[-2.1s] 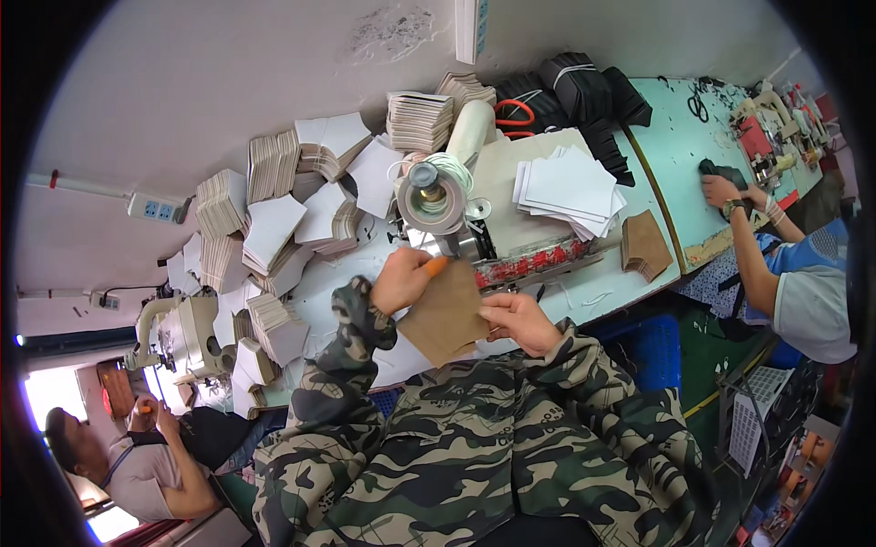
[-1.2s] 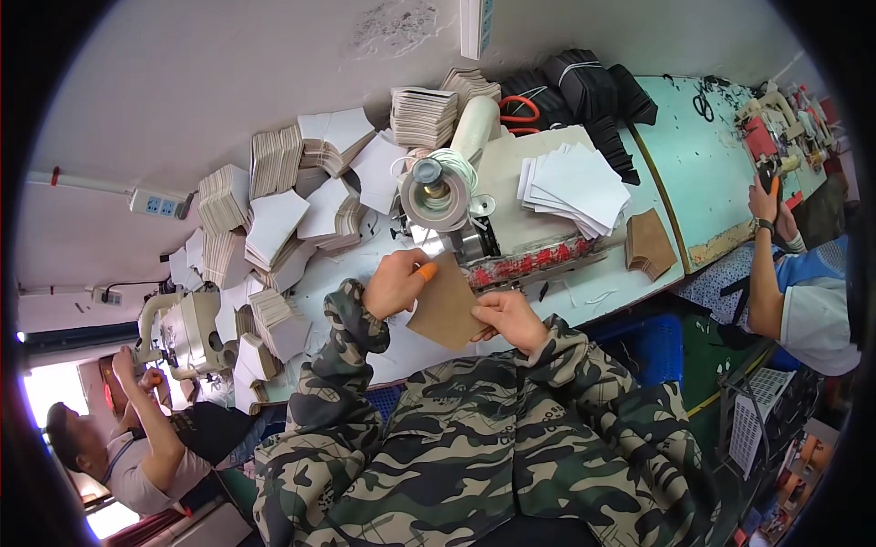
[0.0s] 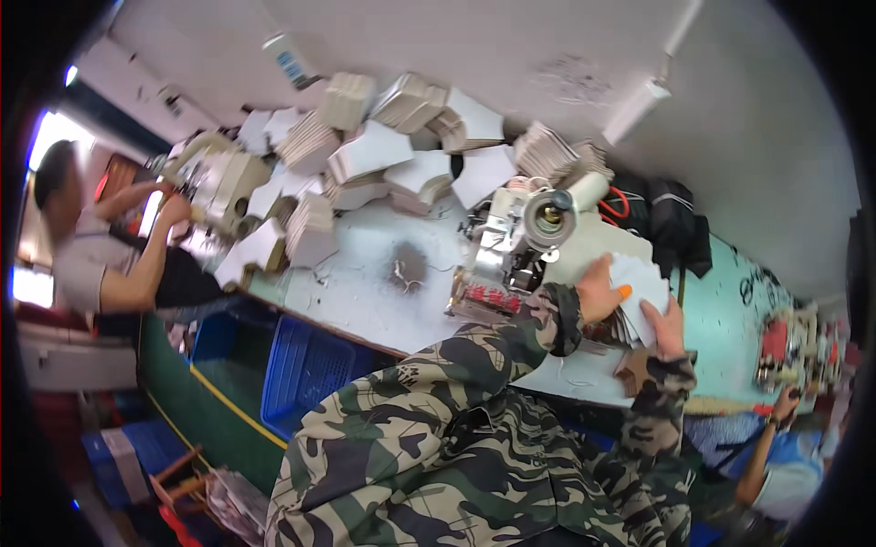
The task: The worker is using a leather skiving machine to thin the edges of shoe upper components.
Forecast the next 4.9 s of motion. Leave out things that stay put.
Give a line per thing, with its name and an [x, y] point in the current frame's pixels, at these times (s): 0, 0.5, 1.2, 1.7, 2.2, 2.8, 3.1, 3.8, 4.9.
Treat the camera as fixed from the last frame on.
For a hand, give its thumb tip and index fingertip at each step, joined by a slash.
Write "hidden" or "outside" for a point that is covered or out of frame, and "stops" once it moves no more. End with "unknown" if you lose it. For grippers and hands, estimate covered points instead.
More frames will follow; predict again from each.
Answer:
stack of white-faced leather pieces: [638, 294] [617, 265] [641, 276] [629, 278] [646, 275] hidden hidden hidden hidden
stack of brown leather pieces: hidden hidden hidden hidden hidden [475, 360] [433, 322] [451, 307] [482, 303]
left hand: [629, 291]/[608, 254] [609, 295]/[599, 254] [616, 309]/[607, 270] [620, 253]/[607, 225] [616, 296]/[645, 248] [447, 330]/[462, 302] [425, 305]/[440, 288] [435, 299]/[442, 293] [422, 292]/[424, 280]
right hand: [648, 302]/[652, 291] [639, 291]/[650, 256] [641, 303]/[647, 274] [629, 309]/[652, 266] [632, 305]/[664, 265] [526, 386]/[531, 362] [546, 266]/[551, 246] [504, 358]/[504, 347] [497, 348]/[501, 330]

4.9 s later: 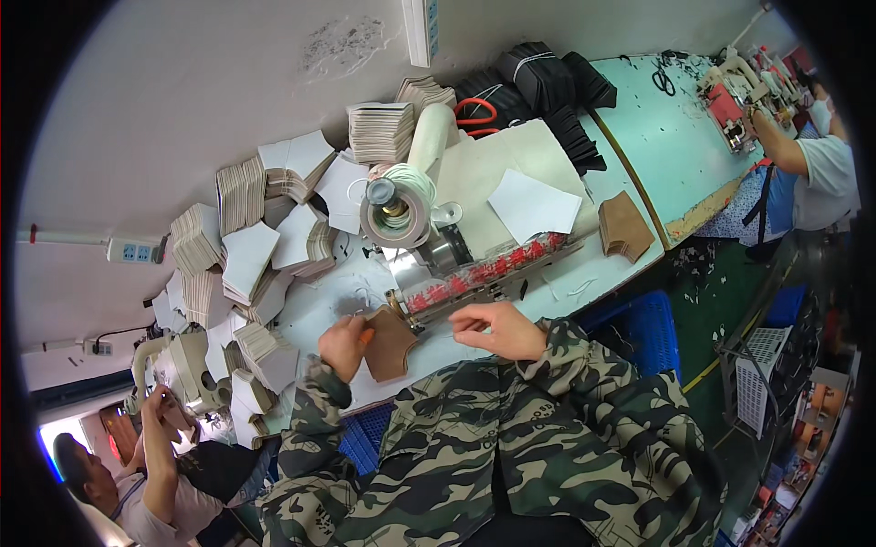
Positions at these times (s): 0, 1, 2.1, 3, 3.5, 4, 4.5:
brown leather piece: hidden hidden hidden hidden [436, 332] [418, 318] hidden
left hand: [374, 334]/[368, 324] [374, 325]/[369, 314] [374, 317]/[367, 311] [374, 305]/[369, 303] [423, 303]/[421, 302] [409, 272]/[407, 270] [372, 304]/[365, 297]
right hand: [462, 338]/[455, 318] [487, 311]/[484, 288] [481, 322]/[477, 297] [540, 250]/[540, 213] [459, 326]/[453, 325] [470, 306]/[463, 301] [554, 234]/[549, 203]

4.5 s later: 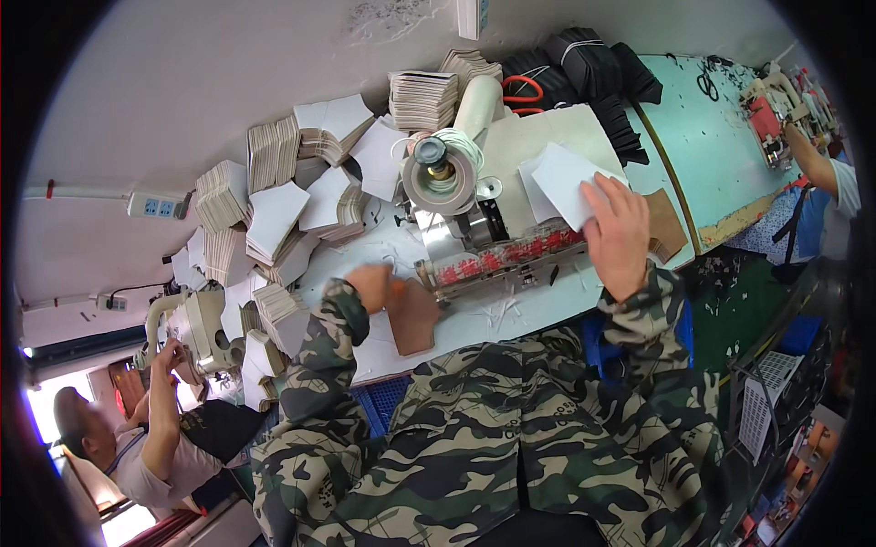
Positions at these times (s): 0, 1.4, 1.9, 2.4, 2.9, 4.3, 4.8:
left hand: [398, 275]/[392, 267] [456, 242]/[451, 242] [401, 297]/[394, 282] [439, 247]/[433, 249] [397, 268]/[387, 263] [405, 302]/[398, 289] [534, 282]/[536, 245]
right hand: [593, 223]/[591, 190] [497, 284]/[489, 287] [525, 290]/[526, 256] [484, 295]/[480, 304] [600, 222]/[598, 193] [585, 231]/[583, 203] [606, 151]/[601, 112]

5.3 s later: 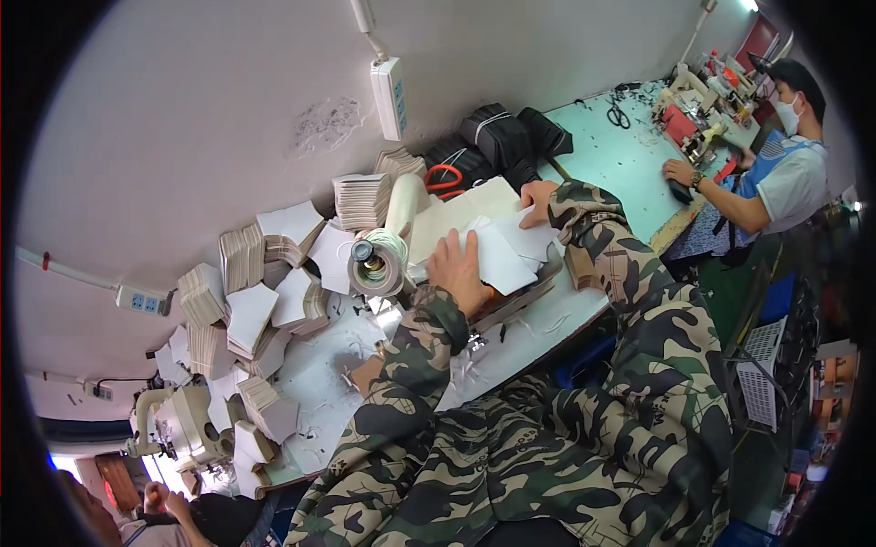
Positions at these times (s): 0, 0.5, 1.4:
left hand: [486, 286]/[470, 233] [407, 353]/[392, 325] [364, 384]/[359, 370]
right hand: [529, 224]/[536, 208] [510, 267]/[522, 225] [343, 291]/[352, 272]

